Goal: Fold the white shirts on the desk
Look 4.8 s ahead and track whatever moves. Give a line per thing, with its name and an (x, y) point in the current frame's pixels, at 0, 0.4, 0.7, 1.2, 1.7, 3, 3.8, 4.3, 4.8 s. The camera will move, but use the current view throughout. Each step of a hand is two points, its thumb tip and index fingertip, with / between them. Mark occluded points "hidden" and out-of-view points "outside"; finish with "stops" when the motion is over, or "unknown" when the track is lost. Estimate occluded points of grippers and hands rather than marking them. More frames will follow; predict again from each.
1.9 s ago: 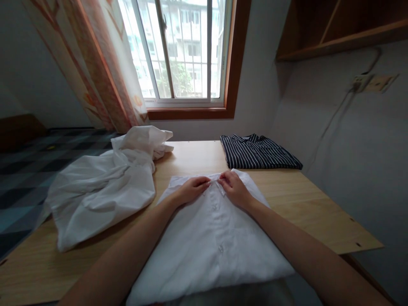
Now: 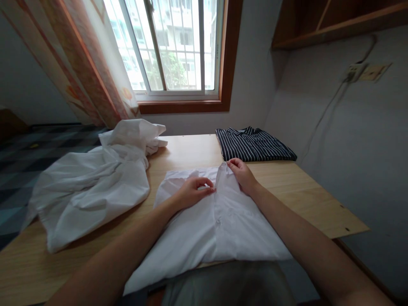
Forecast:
white button-up shirt: (210, 223) (215, 210) (218, 213) (220, 213) (221, 213) (217, 209) (221, 176) (211, 154) (222, 219)
left hand: (216, 190)/(213, 191) (202, 189)/(206, 189) (224, 205)/(222, 212) (227, 205)/(218, 208) (227, 206)/(219, 202) (202, 226)/(204, 218) (198, 184)/(191, 178) (164, 137)/(172, 134) unknown
right hand: (227, 162)/(228, 164) (240, 155)/(240, 157) (241, 155)/(241, 157) (242, 157)/(241, 158) (241, 158)/(241, 157) (246, 154)/(245, 153) (242, 171)/(246, 171) (243, 133)/(243, 132) (246, 132)/(241, 137)

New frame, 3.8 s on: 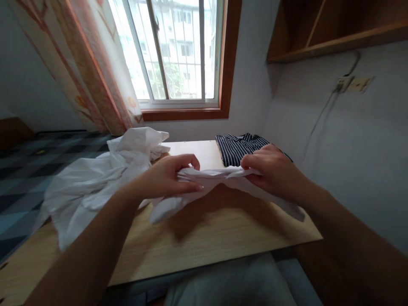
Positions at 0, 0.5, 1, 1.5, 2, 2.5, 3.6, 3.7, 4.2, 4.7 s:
white button-up shirt: (222, 178) (214, 159) (224, 215) (201, 237) (205, 231) (216, 229) (213, 229) (214, 229) (214, 231) (214, 232)
left hand: (202, 186)/(196, 180) (174, 144)/(180, 142) unknown
right hand: (241, 174)/(244, 175) (241, 141)/(241, 140) (243, 141)/(239, 144) (210, 190)/(213, 187) (241, 203)/(227, 204) (243, 192)/(238, 196) (214, 175)/(213, 178) (214, 174)/(214, 177) (213, 176)/(213, 179) (212, 181)/(212, 182)

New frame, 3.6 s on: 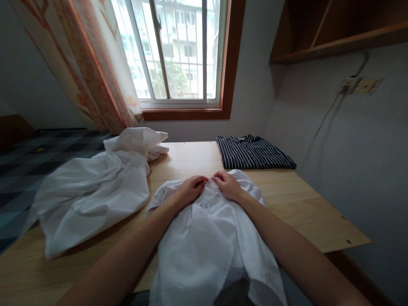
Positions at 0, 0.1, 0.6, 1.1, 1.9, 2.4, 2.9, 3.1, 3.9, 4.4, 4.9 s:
left hand: (204, 184)/(210, 183) (204, 184)/(210, 183) (207, 185)/(209, 184) (203, 183)/(208, 184) (212, 196)/(214, 191) (212, 189)/(215, 190) (208, 182)/(208, 186) (207, 182)/(209, 184) (212, 186)/(212, 185) (211, 183)/(210, 184) (203, 176)/(202, 184)
right hand: (213, 178)/(213, 181) (213, 177)/(213, 180) (212, 179)/(212, 182) (212, 184)/(212, 185) (222, 168)/(223, 170) (226, 167)/(226, 168) (212, 177)/(215, 181) (211, 181)/(214, 187) (213, 178)/(214, 185) (211, 180)/(213, 187) (217, 172)/(220, 180)

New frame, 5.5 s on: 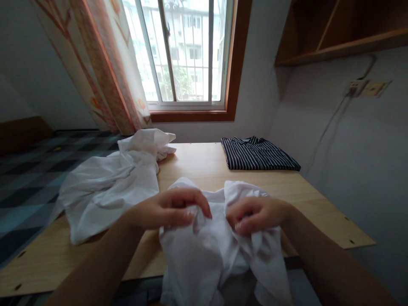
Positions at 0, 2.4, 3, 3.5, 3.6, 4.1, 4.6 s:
white button-up shirt: (220, 238) hidden (100, 194) stops
black striped shirt: (258, 155) (258, 155) (259, 154) (259, 153) (260, 154) (219, 215) (212, 234)
right hand: (237, 241)/(248, 242) (267, 234)/(260, 241) (243, 167)/(242, 167) (244, 157)/(243, 158) (250, 148)/(249, 148) (200, 251)/(200, 246) (210, 193)/(208, 190)

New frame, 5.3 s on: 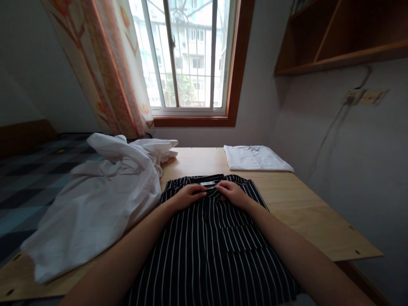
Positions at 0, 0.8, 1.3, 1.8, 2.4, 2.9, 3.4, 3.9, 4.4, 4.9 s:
black striped shirt: (214, 238) (211, 238) (212, 236) (218, 230) (216, 228) (219, 226) (219, 224) (219, 215) (209, 201) (213, 198)
left hand: (207, 194)/(208, 194) (213, 204)/(216, 205) (211, 192)/(209, 194) (223, 209)/(224, 212) (220, 205)/(213, 203) (219, 199)/(217, 205) (215, 196)/(211, 200) (203, 181)/(200, 183) (192, 178)/(191, 181) (215, 196)/(220, 185)
right hand: (214, 187)/(218, 192) (231, 173)/(227, 175) (233, 172)/(232, 176) (240, 169)/(238, 172) (242, 169)/(240, 170) (249, 164)/(249, 168) (251, 167)/(251, 169) (244, 161)/(241, 151) (219, 190)/(214, 187) (219, 191)/(218, 191)

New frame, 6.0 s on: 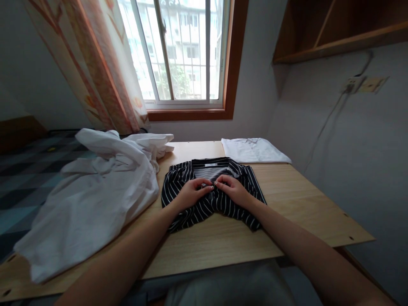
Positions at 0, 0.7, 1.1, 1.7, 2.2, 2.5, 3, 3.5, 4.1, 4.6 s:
left hand: (213, 188)/(213, 187) (193, 172)/(192, 175) (210, 189)/(210, 184) (212, 191)/(215, 187) (209, 182)/(206, 185) (195, 171)/(193, 173) (185, 165)/(187, 169) (220, 198)/(222, 188) (217, 196)/(223, 195) (216, 190)/(216, 187)
right hand: (215, 183)/(217, 188) (222, 178)/(217, 170) (213, 185)/(212, 188) (219, 176)/(219, 182) (216, 182)/(216, 187) (223, 190)/(218, 188) (247, 158)/(240, 160) (233, 165)/(224, 168) (236, 163)/(228, 168) (229, 168)/(222, 174)

